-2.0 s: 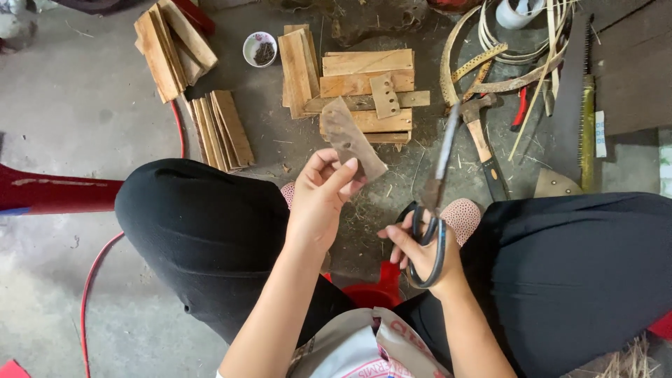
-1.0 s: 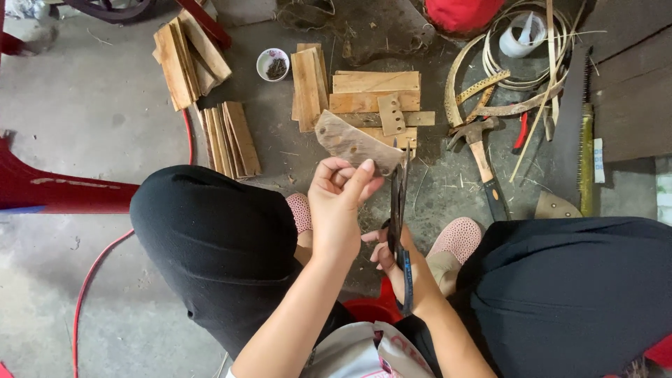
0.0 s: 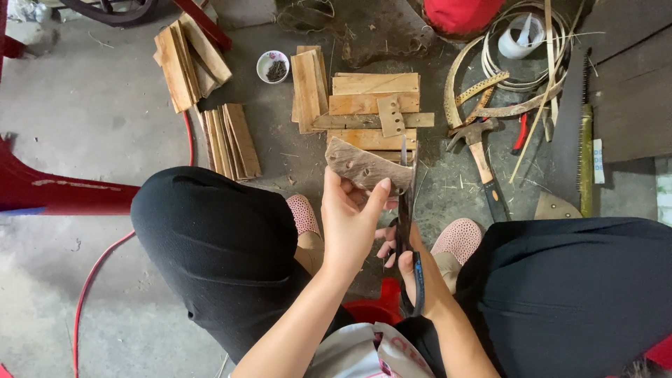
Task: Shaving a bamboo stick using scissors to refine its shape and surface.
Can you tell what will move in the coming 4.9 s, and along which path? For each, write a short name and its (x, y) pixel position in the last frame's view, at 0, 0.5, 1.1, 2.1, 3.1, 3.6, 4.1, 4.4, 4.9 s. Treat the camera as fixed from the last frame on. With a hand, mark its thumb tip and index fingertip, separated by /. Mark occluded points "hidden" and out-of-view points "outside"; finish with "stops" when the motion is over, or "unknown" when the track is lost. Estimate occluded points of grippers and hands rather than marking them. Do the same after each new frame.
left hand: (385, 186)/(366, 171) (389, 191)/(370, 169) (390, 192)/(371, 174) (393, 195)/(371, 164) (384, 190)/(369, 145) (383, 195)/(370, 142) (377, 193)/(373, 149) (373, 192)/(373, 152) (382, 191)/(384, 209)
right hand: (406, 255)/(383, 227) (417, 255)/(388, 215) (416, 257)/(386, 229) (416, 253)/(389, 224) (412, 253)/(391, 262) (411, 250)/(386, 251) (408, 253)/(389, 266) stops

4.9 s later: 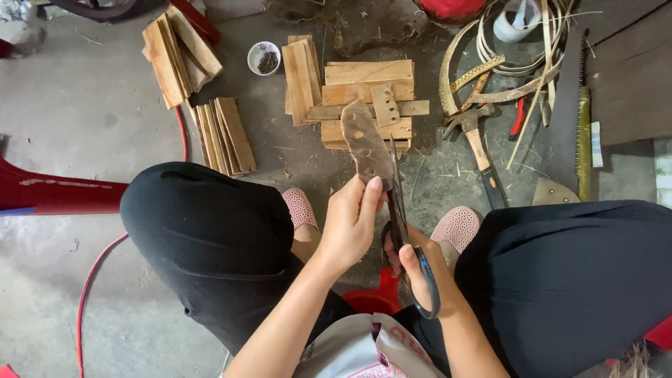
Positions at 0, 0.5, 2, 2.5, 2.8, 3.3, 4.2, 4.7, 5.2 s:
brown leather-like piece with holes: (368, 147) (378, 147) (379, 154) (374, 154) (367, 161) (371, 164) stops
left hand: (377, 183)/(379, 202) (379, 188)/(380, 206) (379, 193)/(378, 210) (377, 192)/(373, 215) (361, 174)/(361, 195) (367, 181)/(365, 200) (368, 181)/(370, 198) stops
right hand: (405, 246)/(387, 254) (412, 251)/(380, 254) (405, 252)/(383, 263) (407, 252)/(384, 264) (402, 258)/(385, 266) (406, 258)/(381, 266) (397, 255)/(375, 262) (401, 253)/(379, 264) (400, 252)/(386, 266)

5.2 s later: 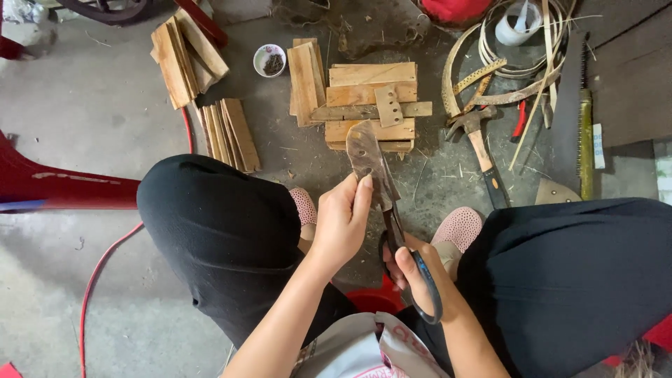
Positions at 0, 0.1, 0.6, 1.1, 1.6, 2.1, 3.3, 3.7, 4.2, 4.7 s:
brown leather-like piece with holes: (372, 166) (375, 166) (376, 168) (373, 166) (367, 173) (370, 180) (366, 175) (367, 176) (369, 181) (366, 189)
left hand: (370, 184)/(371, 199) (371, 183)/(373, 198) (373, 184)/(372, 202) (367, 179)/(374, 201) (354, 176)/(358, 199) (360, 184)/(359, 203) (356, 177)/(367, 188) (358, 178)/(368, 191) (360, 182)/(366, 199) (347, 176)/(352, 191)

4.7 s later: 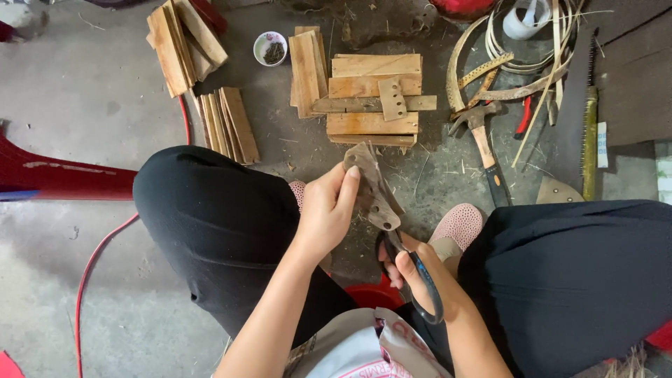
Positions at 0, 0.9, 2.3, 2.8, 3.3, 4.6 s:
large black-handled scissors: (393, 233) (392, 238) (394, 240) (394, 242) stops
brown leather-like piece with holes: (373, 187) (375, 193) (378, 196) (381, 206) stops
left hand: (354, 173)/(358, 189) (358, 179)/(364, 191) (360, 181)/(366, 196) (363, 184)/(368, 200) (360, 184)/(367, 191) (366, 185)/(372, 191)
right hand: (401, 255)/(381, 263) (403, 251)/(378, 265) (401, 254)/(382, 266) (400, 258)/(377, 270) (385, 257)/(374, 278) (390, 256)/(376, 268)

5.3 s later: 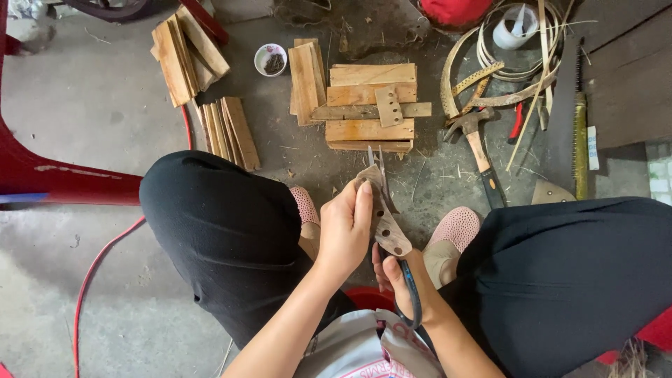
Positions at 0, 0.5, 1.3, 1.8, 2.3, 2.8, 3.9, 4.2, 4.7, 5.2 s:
large black-handled scissors: (390, 246) (389, 244) (394, 241) (395, 240) (396, 239) (393, 235) (397, 229) (396, 227) (397, 229) (403, 229)
brown leather-like piece with holes: (382, 212) (384, 212) (389, 218) (392, 221) (392, 222) (388, 219) (384, 226) (381, 227) (371, 229) (381, 230)
left hand: (367, 190)/(373, 202) (370, 193)/(375, 205) (376, 197)/(381, 209) (378, 200)/(383, 211) (381, 200)/(385, 212) (377, 199)/(380, 213) (378, 201)/(369, 218) (378, 201)/(368, 219) (375, 200)/(361, 217) (386, 202)/(369, 217)
right hand: (387, 259)/(372, 266) (387, 255)/(369, 260) (390, 256)/(372, 254) (390, 255)/(373, 244) (389, 253)/(372, 245) (389, 249)/(375, 252) (398, 256)/(375, 240) (401, 255)/(374, 244) (408, 259)/(382, 258) (404, 256)/(378, 235)

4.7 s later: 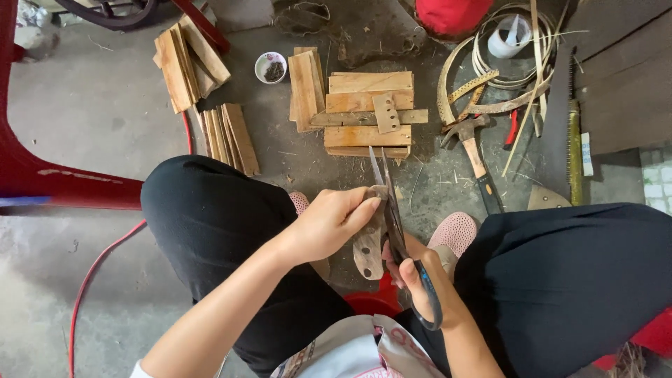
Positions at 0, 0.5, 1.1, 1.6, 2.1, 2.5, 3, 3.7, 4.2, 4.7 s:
large black-handled scissors: (395, 233) (400, 233) (403, 234) (409, 228) (412, 226) (413, 230) (418, 219) (424, 218) (421, 226) (422, 225)
brown leather-like piece with holes: (370, 233) (379, 233) (376, 229) (384, 228) (378, 222) (373, 224) (389, 198) (389, 187) (386, 193) (389, 195)
left hand: (373, 205)/(360, 221) (383, 206)/(367, 221) (386, 203)/(371, 213) (395, 200)/(380, 212) (391, 200)/(376, 210) (391, 199)/(371, 209) (394, 195)/(396, 214) (388, 189)/(386, 209) (393, 196)/(383, 213) (398, 198)/(389, 216)
right hand: (405, 261)/(380, 262) (402, 259)/(376, 239) (409, 259)/(385, 263) (413, 257)/(388, 251) (416, 257)/(394, 260) (417, 261)/(395, 265) (418, 248)/(399, 253) (433, 243)/(408, 259) (429, 252)/(409, 274) (426, 251)/(406, 267)

